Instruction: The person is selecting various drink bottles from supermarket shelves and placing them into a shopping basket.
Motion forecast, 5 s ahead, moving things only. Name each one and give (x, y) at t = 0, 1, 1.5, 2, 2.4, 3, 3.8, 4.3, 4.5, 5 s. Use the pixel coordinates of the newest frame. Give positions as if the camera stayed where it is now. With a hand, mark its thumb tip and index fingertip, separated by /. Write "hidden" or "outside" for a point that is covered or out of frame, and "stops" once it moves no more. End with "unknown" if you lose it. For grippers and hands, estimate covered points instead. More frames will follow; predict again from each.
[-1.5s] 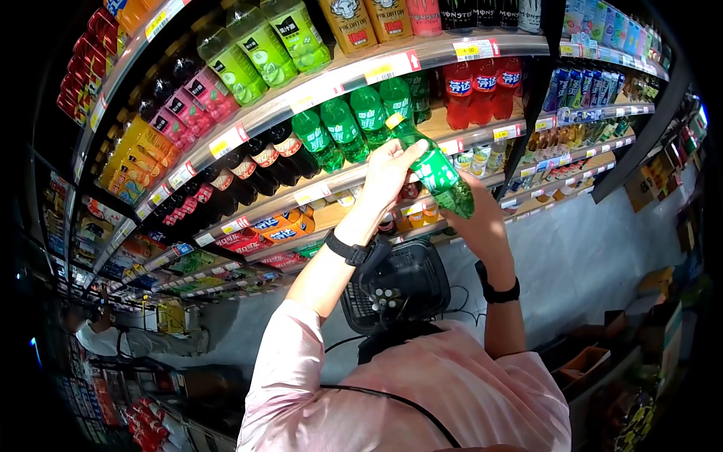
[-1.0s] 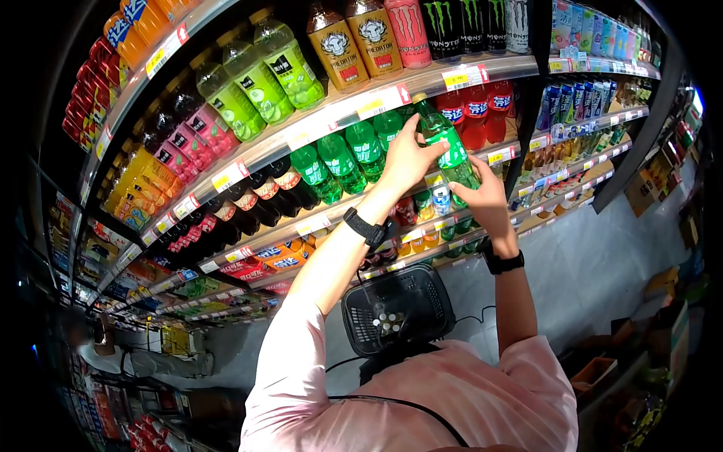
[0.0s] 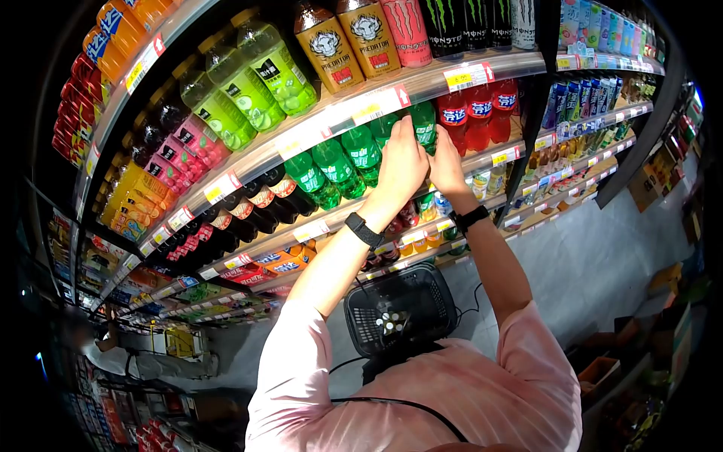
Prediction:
yellow juice bottle with white cap: (402, 316) (402, 316) (402, 316) (402, 316) (402, 316) (402, 317) (385, 325) (320, 347) (305, 331) (284, 301)
left hand: (416, 139)/(408, 112) (422, 160)/(417, 128) (322, 314)/(319, 322) (338, 403)/(338, 408) (324, 407)/(325, 411) (326, 439)/(327, 442) (295, 399)/(293, 396) (278, 345)/(278, 325) (290, 350)/(290, 326) (244, 303)/(259, 295)
right hand: (424, 149)/(435, 121) (424, 154)/(433, 122) (497, 213)/(493, 212) (414, 319)/(418, 317) (396, 334)/(402, 334) (400, 321)/(403, 317) (377, 331)/(378, 318) (300, 352)/(303, 340) (281, 332)/(280, 319) (287, 333)/(289, 311)

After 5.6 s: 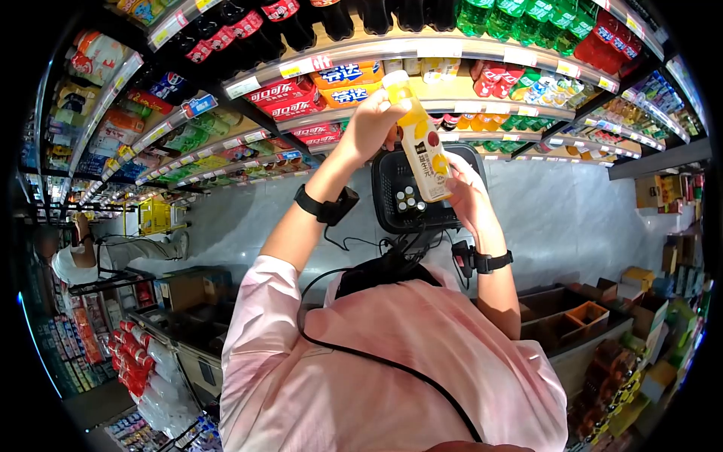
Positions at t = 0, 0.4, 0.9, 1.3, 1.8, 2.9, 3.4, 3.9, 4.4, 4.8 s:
yellow juice bottle with white cap: (419, 139) (426, 132) (416, 80) hidden hidden hidden hidden hidden hidden hidden
yellow juice bottle with white cap: (420, 206) (420, 206) (420, 206) (420, 206) (420, 206) (420, 206) (422, 201) (428, 204) (454, 179) (431, 137)
left hand: (406, 100)/(405, 103) (428, 116)/(420, 104) (411, 65)/(413, 70) (411, 67)/(410, 68) (406, 69)/(405, 68) (353, 287)/(349, 295) (358, 321)/(353, 328) (346, 306)/(345, 313) (317, 207)/(309, 213) (441, 155)/(439, 120)
right hand: (446, 178)/(438, 149) (433, 152)/(437, 136) (420, 89)/(432, 73) (400, 80)/(406, 77) (393, 72)/(397, 70) (431, 200)/(431, 200) (420, 209)/(421, 202) (423, 209)/(427, 200) (453, 185)/(459, 165) (454, 118)/(458, 104)

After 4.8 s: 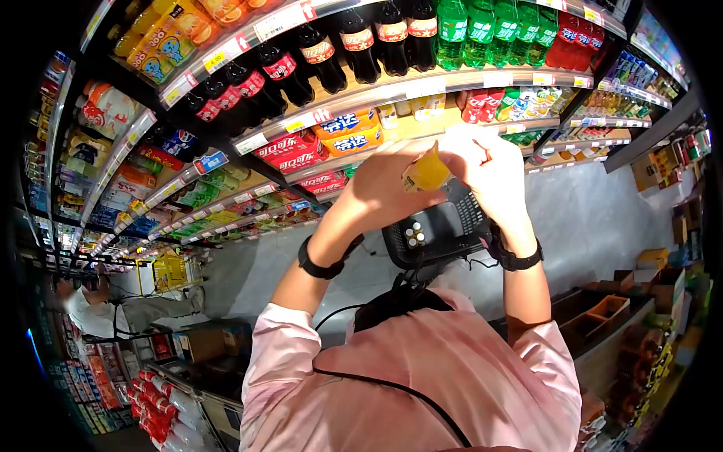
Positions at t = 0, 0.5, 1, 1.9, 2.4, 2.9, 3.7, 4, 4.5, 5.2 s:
yellow juice bottle with white cap: (428, 172) (402, 168) (405, 180) (418, 178) (407, 128) hidden hidden hidden hidden hidden
left hand: (439, 186)/(433, 156) (401, 137)/(396, 125) (375, 115)/(387, 129) (415, 174)/(411, 155) (413, 129)/(402, 116) (414, 100)/(408, 100) (411, 103)/(408, 99) (410, 104)/(408, 97) (416, 101)/(412, 93) (412, 98)/(413, 94)
right hand: (445, 153)/(447, 139) (443, 171)/(448, 140) (426, 211)/(412, 182) (428, 205)/(428, 179) (410, 138)/(420, 118) (403, 119)/(413, 106) (416, 119)/(413, 113) (439, 97)/(436, 94) (438, 102)/(436, 99) (439, 96)/(440, 94)

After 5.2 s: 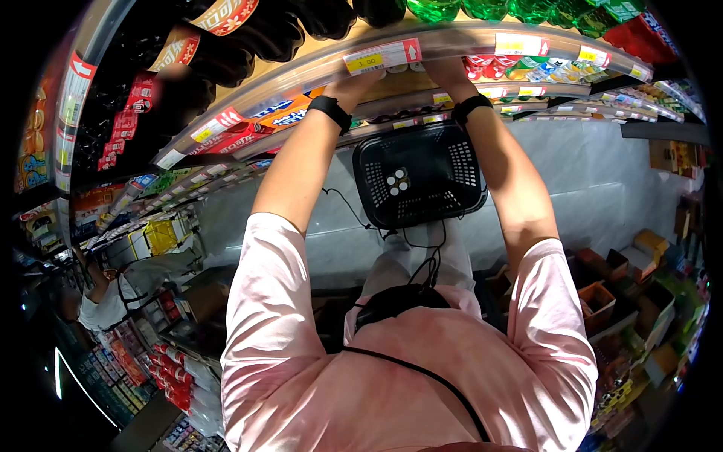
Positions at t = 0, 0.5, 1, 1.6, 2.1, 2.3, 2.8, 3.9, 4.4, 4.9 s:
yellow juice bottle with white cap: hidden hidden hidden (426, 61) (415, 42) (415, 40) (421, 51) (421, 58) stops
left hand: (375, 53)/(379, 43) (381, 52)/(381, 41) (387, 52)/(388, 38) outside (370, 5)/outside outside (347, 4)/outside (331, 33)/(324, 24) (340, 54)/(338, 45) (342, 58)/(342, 50)
right hand: (422, 46)/(423, 42) (427, 47)/(427, 38) (415, 61)/(417, 37) (424, 79)/(420, 60) (413, 52)/(421, 34) (415, 59)/(425, 36) (436, 57)/(447, 34) (406, 58)/(434, 28) (403, 55)/(420, 22) (402, 56)/(414, 27)

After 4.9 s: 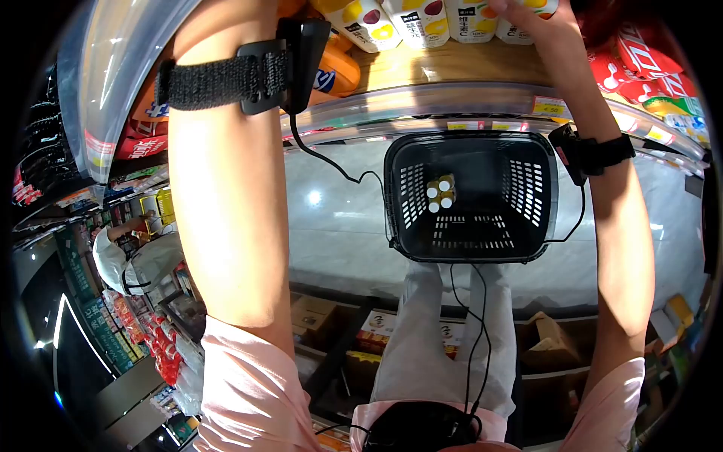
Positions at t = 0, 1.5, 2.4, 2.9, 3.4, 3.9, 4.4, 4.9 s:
left hand: outside outside outside outside outside outside (389, 281)/(374, 285) (360, 337)/(360, 338)
right hand: outside (491, 20)/outside (493, 29)/(487, 6) (493, 24)/outside (497, 25)/(500, 0) (495, 26)/outside (485, 269)/(491, 250) (446, 230)/(449, 226)

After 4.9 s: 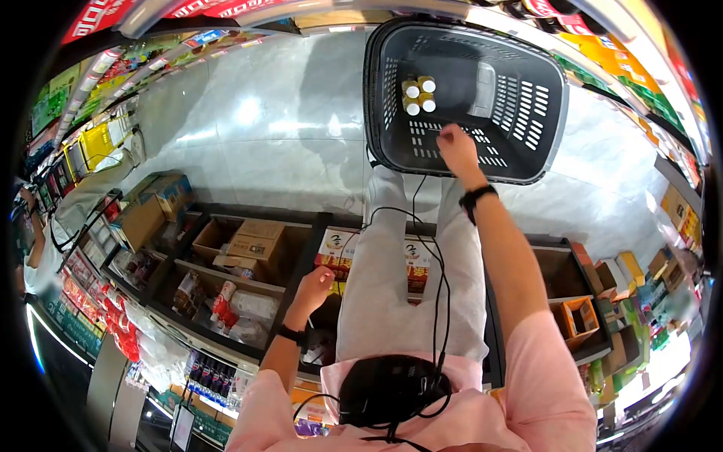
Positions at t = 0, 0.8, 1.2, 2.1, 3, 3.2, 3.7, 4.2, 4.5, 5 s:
yellow juice bottle with white cap: (427, 85) (426, 83) (503, 173) hidden hidden hidden hidden hidden hidden hidden
left hand: (332, 272)/(330, 273) (359, 257)/(356, 260) (408, 193)/(419, 143) (644, 116)/(617, 16) unknown
right hand: (440, 137)/(443, 132) (431, 97)/(430, 78) (518, 202)/(530, 174) unknown

